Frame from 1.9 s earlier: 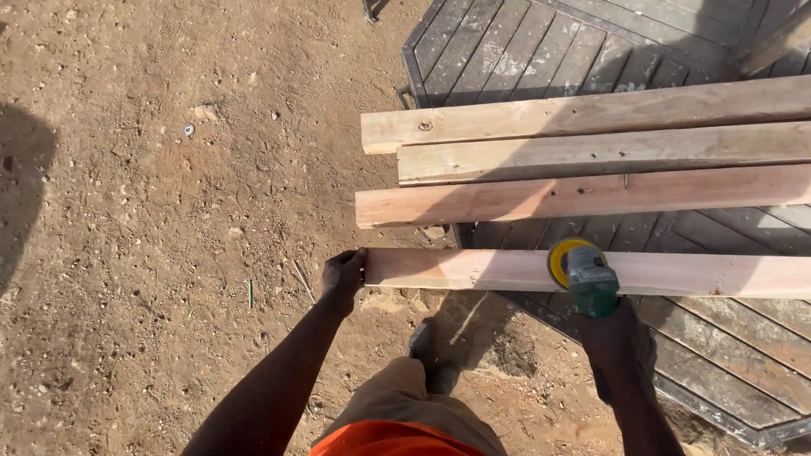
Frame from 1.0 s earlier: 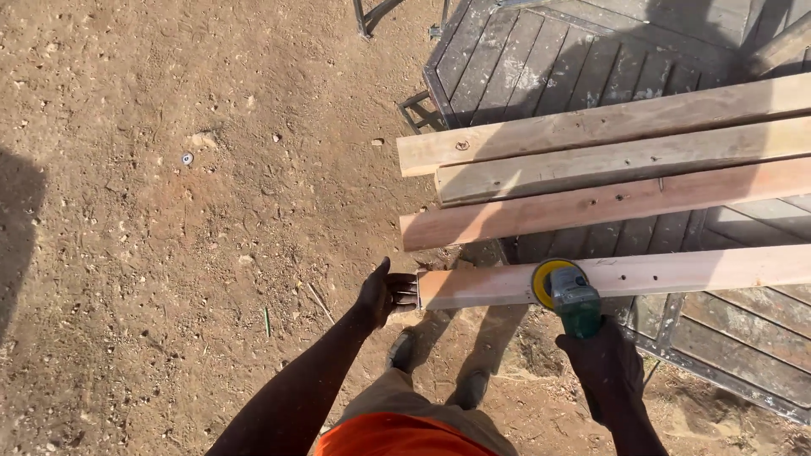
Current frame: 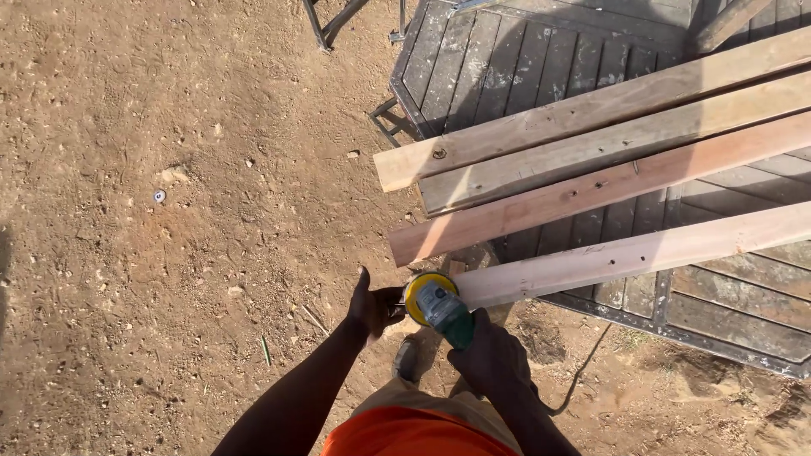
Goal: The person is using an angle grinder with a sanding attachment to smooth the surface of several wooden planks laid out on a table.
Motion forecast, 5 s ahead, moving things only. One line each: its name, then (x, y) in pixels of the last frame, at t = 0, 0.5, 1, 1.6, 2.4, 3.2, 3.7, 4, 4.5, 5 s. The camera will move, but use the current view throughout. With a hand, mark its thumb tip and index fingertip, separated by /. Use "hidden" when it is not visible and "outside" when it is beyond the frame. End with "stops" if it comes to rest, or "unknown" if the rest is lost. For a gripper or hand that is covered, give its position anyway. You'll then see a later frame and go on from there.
green angle grinder with yellow sanding disc: (444, 310) (508, 283) (521, 291) (493, 325) (549, 311) (558, 279) (544, 275) (571, 266) (581, 267) (670, 255)
pale pink wooden plank: (729, 236) (723, 234) (728, 236) (730, 239) (743, 239) stops
left hand: (361, 268)/(411, 290) (359, 270)/(411, 292) (357, 270)/(412, 290) (361, 269)/(411, 292) (367, 274)/(413, 291) (398, 282)/(416, 292) (425, 300)/(421, 292) stops
right hand: (454, 356)/(473, 330) (502, 326)/(529, 316) (509, 332)/(540, 322) (489, 370)/(517, 354) (539, 349)/(568, 339) (561, 324)/(583, 302) (545, 319)/(570, 297) (571, 300)/(596, 288) (578, 304)/(605, 288) (655, 291)/(685, 283)

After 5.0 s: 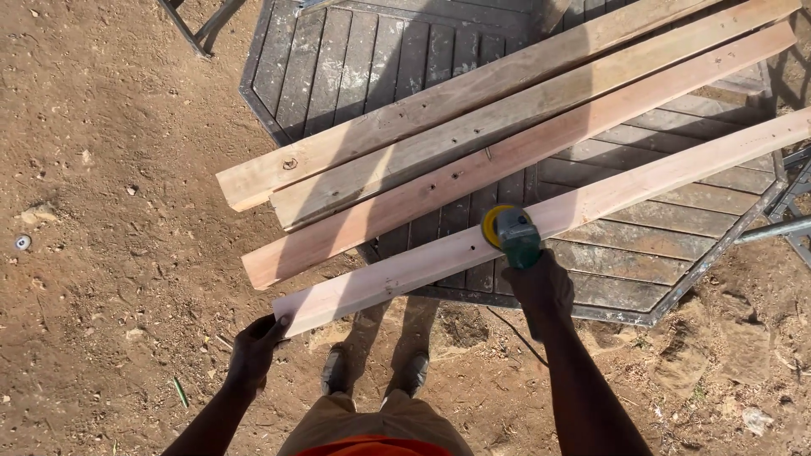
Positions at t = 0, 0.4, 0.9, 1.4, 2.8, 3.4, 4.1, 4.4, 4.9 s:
green angle grinder with yellow sanding disc: (516, 237) (444, 289) (484, 281) (337, 334) (455, 277) (401, 279) (338, 297) (393, 292) (402, 302)
pale pink wooden plank: (573, 209) (574, 209) (571, 209) (568, 211) (562, 207) (560, 209) (555, 208) (556, 209) (562, 210)
left hand: (288, 318)/(289, 311) (279, 319)/(286, 312) (238, 301)/(284, 314) (223, 296)/(278, 313) (224, 295)/(281, 316) (216, 302)/(277, 316) (217, 298)/(279, 316) (219, 297)/(279, 316) (229, 291)/(279, 314)
right hand: (505, 275)/(534, 261) (445, 333)/(470, 309) (478, 323)/(508, 307) (350, 376)/(367, 343) (436, 317)/(474, 303) (393, 322)/(424, 300) (344, 341)/(366, 318) (389, 338)/(420, 309) (400, 348)/(426, 328)

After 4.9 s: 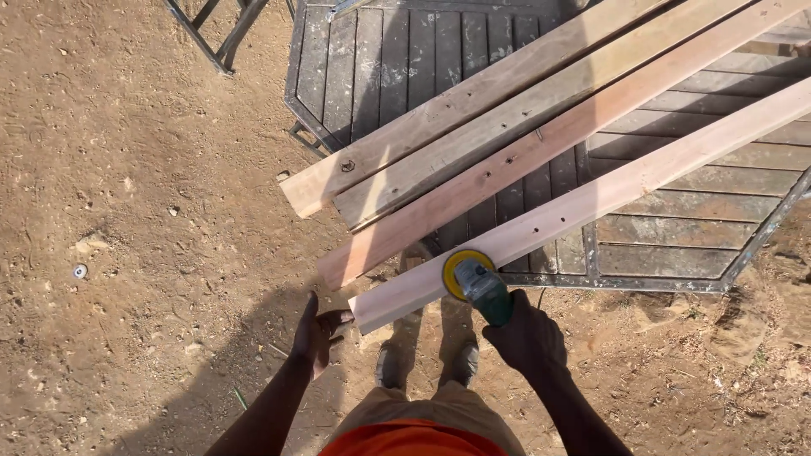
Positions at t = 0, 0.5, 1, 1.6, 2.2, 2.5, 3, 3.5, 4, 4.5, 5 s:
green angle grinder with yellow sanding disc: (482, 288) (471, 302) (632, 239) (614, 195) (476, 240) (450, 253) (392, 288) (436, 264) (586, 195) (722, 141) (703, 225)
pale pink wooden plank: (636, 180) (645, 179) (644, 178) (653, 176) (602, 207) (594, 213) (610, 209) (617, 201) (647, 177) (646, 176) (655, 168)
left hand: (308, 294)/(355, 312) (348, 287)/(360, 311) (367, 308)/(369, 306) (376, 318)/(372, 306) (383, 321)/(368, 302) (387, 326)/(371, 308) (386, 323)/(370, 305) (390, 324)/(374, 305) (385, 335)/(377, 312) (376, 336)/(371, 319) (451, 286)/(423, 262)
right hand: (487, 332)/(509, 311) (485, 335)/(500, 319) (619, 271)/(653, 258) (618, 235)/(632, 220) (495, 279)/(510, 244) (468, 286)/(481, 252) (413, 324)/(418, 279) (454, 308)/(463, 267) (606, 232)/(613, 223) (711, 179)/(749, 166) (692, 259)/(717, 252)

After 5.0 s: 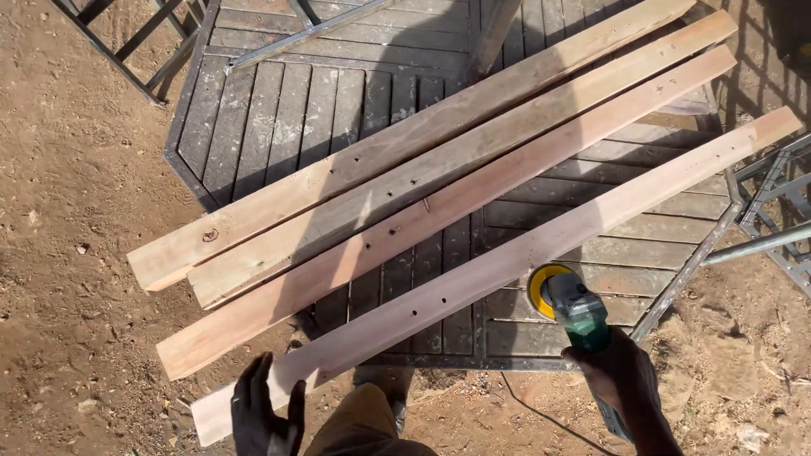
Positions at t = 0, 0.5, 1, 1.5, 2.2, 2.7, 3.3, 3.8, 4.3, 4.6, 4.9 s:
green angle grinder with yellow sanding disc: (577, 312) (584, 303) (632, 246) (591, 249) (583, 247) (704, 184) (766, 176) (713, 231) (732, 234) (701, 238) (677, 228)
pale pink wooden plank: (522, 255) (526, 256) (512, 261) (524, 265) (513, 274) (517, 269) (524, 259) (511, 257) (446, 318) (397, 350) (428, 339)
left hand: (299, 380)/(267, 353) (439, 327)/(431, 277) (481, 306)/(455, 262) (495, 305)/(475, 270) (490, 310)/(472, 275) (486, 309)/(462, 278) (485, 305)/(463, 270) (547, 275)/(532, 219) (474, 325)/(458, 281) (429, 365)/(420, 301) (528, 306)/(505, 259)
right hand: (562, 350)/(591, 340) (570, 343)/(601, 330) (637, 285)/(648, 267) (616, 289)/(627, 264) (606, 284)/(615, 261) (711, 219)/(726, 203) (750, 204)/(777, 204) (717, 271)/(723, 256) (733, 271)/(746, 260) (713, 276)/(723, 260) (697, 265)/(701, 245)

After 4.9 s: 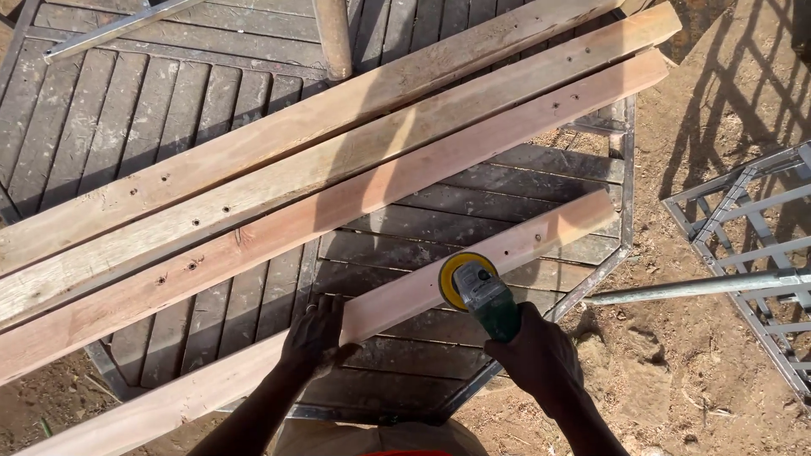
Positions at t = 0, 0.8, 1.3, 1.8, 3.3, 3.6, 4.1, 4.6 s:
green angle grinder with yellow sanding disc: (485, 298) (480, 279) (641, 216) (662, 230) (559, 260) (643, 230) (533, 258) (641, 215)
pale pink wooden plank: (209, 388) (220, 388) (225, 382) (219, 382) (249, 367) (246, 366) (261, 365) (259, 373)
left hand: (358, 348)/(339, 296) (358, 352)/(333, 312) (359, 349)/(335, 311) (355, 340)/(336, 304) (386, 331)/(409, 289) (380, 336)/(402, 291) (397, 333)/(403, 291) (401, 325)/(399, 283)
right hand: (487, 347)/(509, 320) (498, 321)/(514, 291) (636, 253)/(660, 238) (636, 258)/(666, 262) (563, 302)/(581, 277) (632, 263)/(655, 254) (550, 294)/(560, 266) (631, 252)/(654, 242)

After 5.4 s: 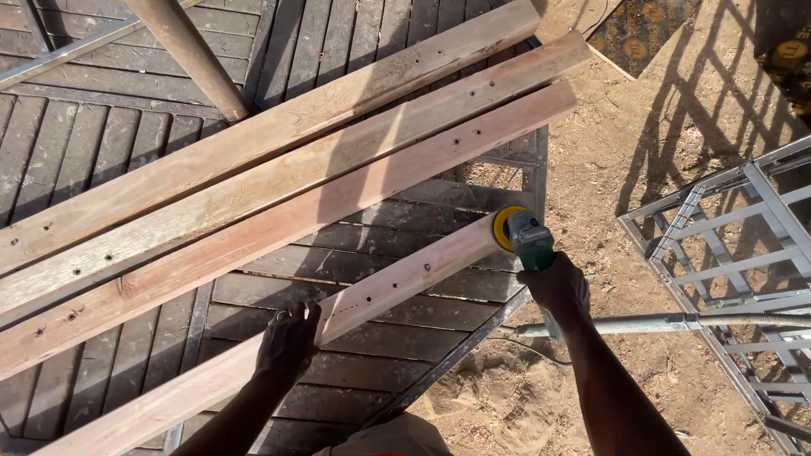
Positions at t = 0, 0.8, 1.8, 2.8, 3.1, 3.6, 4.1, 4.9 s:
green angle grinder with yellow sanding disc: (528, 241) (517, 267) (492, 266) (540, 236) (449, 270) (520, 234) (530, 254) (509, 268)
pale pink wooden plank: (127, 426) (137, 418) (130, 420) (146, 411) (148, 411) (140, 411) (143, 412) (161, 402)
right hand: (518, 278)/(543, 262) (512, 305)/(539, 288) (488, 306)/(517, 283) (523, 270)/(553, 261) (458, 310)/(476, 283) (510, 270)/(536, 254) (516, 290)/(545, 281) (493, 304)/(517, 292)

